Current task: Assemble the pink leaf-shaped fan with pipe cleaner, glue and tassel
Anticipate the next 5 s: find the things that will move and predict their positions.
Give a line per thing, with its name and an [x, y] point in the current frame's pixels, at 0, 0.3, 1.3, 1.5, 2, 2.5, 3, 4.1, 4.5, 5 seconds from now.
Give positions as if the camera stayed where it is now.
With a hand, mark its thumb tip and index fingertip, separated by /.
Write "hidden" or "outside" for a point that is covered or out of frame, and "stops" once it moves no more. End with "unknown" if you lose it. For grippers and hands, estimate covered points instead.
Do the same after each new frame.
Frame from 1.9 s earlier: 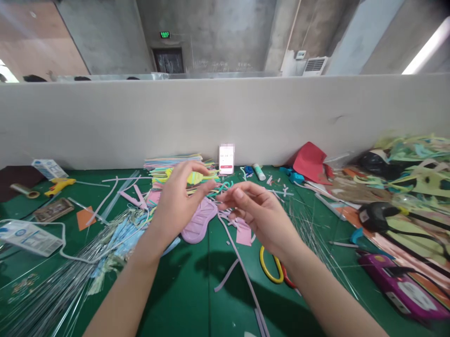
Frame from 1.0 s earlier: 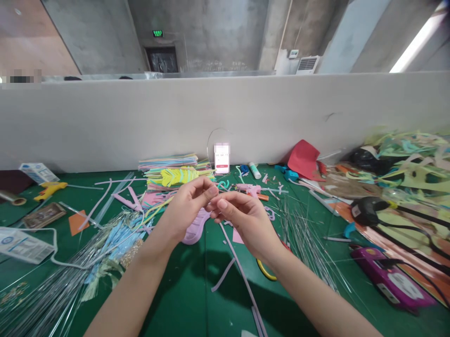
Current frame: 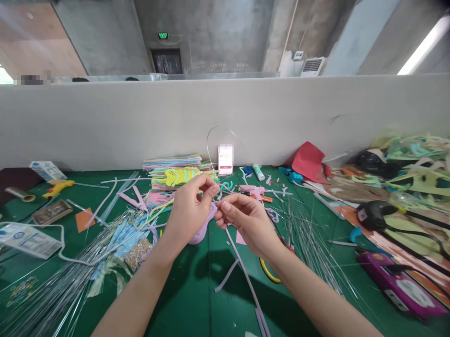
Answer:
thin silver wire: [212, 130] [212, 126] [216, 136] [226, 138] [230, 142] [226, 148] [238, 189] [236, 186] [239, 183] [235, 192]
left hand: [218, 186]/[215, 195] [218, 184]/[215, 194] [218, 188]/[216, 196] [219, 188]/[218, 195] [222, 193]/[222, 200] [229, 195]/[223, 203] [237, 205]/[237, 206] [233, 202]/[237, 208] [241, 205]/[238, 208] [243, 202]/[240, 209]
right hand: [223, 204]/[220, 208] [227, 199]/[222, 200] [216, 209]/[216, 204] [219, 211]/[218, 207] [217, 219]/[217, 213] [240, 193]/[236, 194] [249, 183]/[247, 182] [241, 188]/[239, 188] [240, 187]/[240, 183] [239, 187]/[241, 187]

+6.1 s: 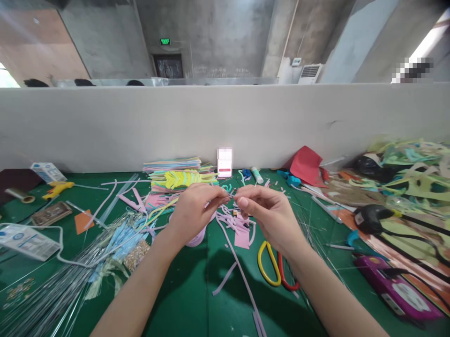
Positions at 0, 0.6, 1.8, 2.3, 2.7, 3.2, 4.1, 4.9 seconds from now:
thin silver wire: [232, 196] [231, 194] [222, 200] [222, 203] [221, 200] [230, 193] [228, 197] [230, 197]
left hand: [228, 200]/[228, 203] [223, 201]/[232, 200] [220, 183]/[219, 205] [220, 185]/[218, 203] [217, 182]/[217, 200] [224, 187]/[234, 188] [227, 200]/[223, 213] [219, 194]/[225, 206]
right hand: [237, 202]/[240, 203] [236, 209]/[238, 211] [228, 210]/[226, 210] [229, 208]/[226, 211] [230, 204]/[227, 209] [238, 194]/[239, 205] [246, 190]/[238, 201] [250, 186]/[243, 199]

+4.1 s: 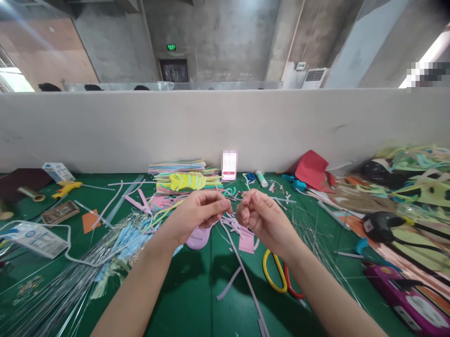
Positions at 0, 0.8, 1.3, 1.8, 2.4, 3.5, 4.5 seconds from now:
thin silver wire: [236, 200] [238, 201] [232, 198] [223, 209] [226, 199] [232, 198] [236, 199]
left hand: [235, 204]/[230, 216] [228, 197]/[233, 210] [181, 208]/[177, 212] [189, 212]/[189, 211] [224, 198]/[222, 198] [236, 204]/[239, 206] [234, 210]/[232, 217]
right hand: [253, 194]/[245, 205] [258, 191]/[250, 203] [239, 197]/[237, 201] [227, 208]/[225, 213] [231, 202]/[229, 207] [238, 199]/[234, 197] [253, 193]/[243, 196]

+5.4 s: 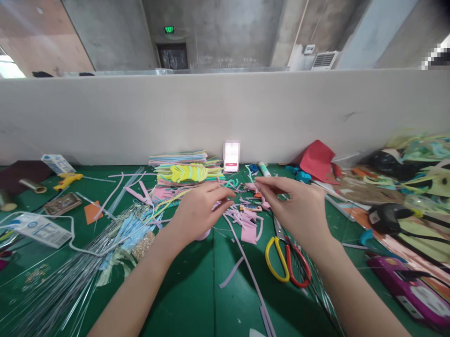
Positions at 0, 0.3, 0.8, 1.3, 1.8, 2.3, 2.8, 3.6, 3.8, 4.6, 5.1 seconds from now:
thin silver wire: [243, 188] [243, 189] [242, 189] [242, 181] [217, 229] [222, 215] [226, 213] [235, 187] [236, 188] [197, 246] [195, 245]
left hand: [233, 203]/[235, 199] [234, 201]/[235, 199] [228, 201]/[232, 199] [224, 195]/[226, 184] [223, 183]/[231, 196] [238, 197]/[244, 214] [231, 191]/[241, 221] [228, 185]/[225, 191] [228, 189]/[223, 200] [230, 194]/[227, 210] [234, 197]/[234, 205]
right hand: [260, 184]/[255, 184] [259, 185]/[251, 183] [258, 186]/[252, 188] [269, 177]/[259, 177] [263, 184]/[250, 188] [268, 185]/[248, 187] [273, 181]/[258, 184] [266, 180]/[258, 180] [267, 179]/[261, 173] [252, 193]/[246, 195] [245, 197]/[247, 205]

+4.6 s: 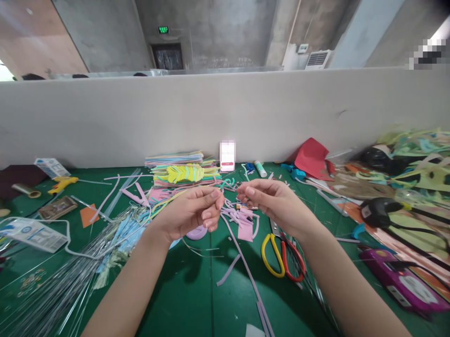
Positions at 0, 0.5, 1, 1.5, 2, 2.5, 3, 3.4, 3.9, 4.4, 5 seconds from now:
thin silver wire: [191, 245] [190, 244] [195, 244] [199, 246] [208, 244] [213, 240] [221, 191] [217, 201] [213, 211] [216, 213] [218, 213]
left hand: [223, 194]/[221, 209] [227, 196]/[228, 204] [236, 197]/[234, 207] [243, 203]/[240, 214] [247, 204]/[244, 219] [242, 208]/[243, 222] [214, 175]/[218, 184] [225, 180]/[227, 188] [223, 181]/[225, 189] stops
right hand: [244, 191]/[239, 193] [238, 196]/[240, 203] [241, 193]/[237, 192] [249, 198]/[251, 211] [249, 191]/[252, 198] [246, 199]/[230, 194] [229, 195]/[223, 203] [218, 211]/[214, 212] [213, 221]/[208, 224] [220, 225]/[213, 231] [218, 228]/[220, 239]

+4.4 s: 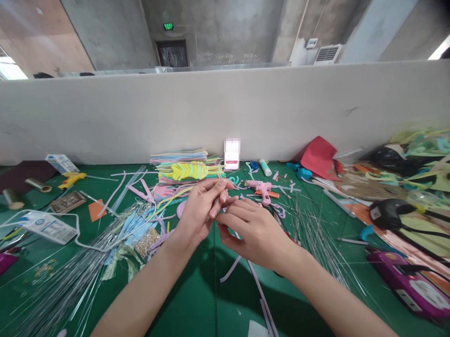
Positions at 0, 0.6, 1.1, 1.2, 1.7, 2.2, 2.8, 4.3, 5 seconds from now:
thin silver wire: [221, 210] [223, 210] [222, 212] [221, 212] [221, 212] [222, 210] [228, 209] [226, 205] [222, 199]
left hand: [229, 180]/[233, 191] [230, 180]/[231, 190] [233, 190]/[233, 195] [232, 190]/[232, 197] [232, 192]/[231, 198] [229, 190]/[231, 196] [233, 192]/[234, 198] [225, 185]/[227, 191] [224, 178]/[226, 186]
right hand: [225, 221]/[218, 228] [223, 225]/[225, 236] [221, 229]/[224, 239] [222, 230]/[223, 240] [221, 240]/[223, 237] [226, 235]/[229, 240] [229, 236]/[239, 247] [235, 227]/[237, 231] [226, 212]/[222, 216]

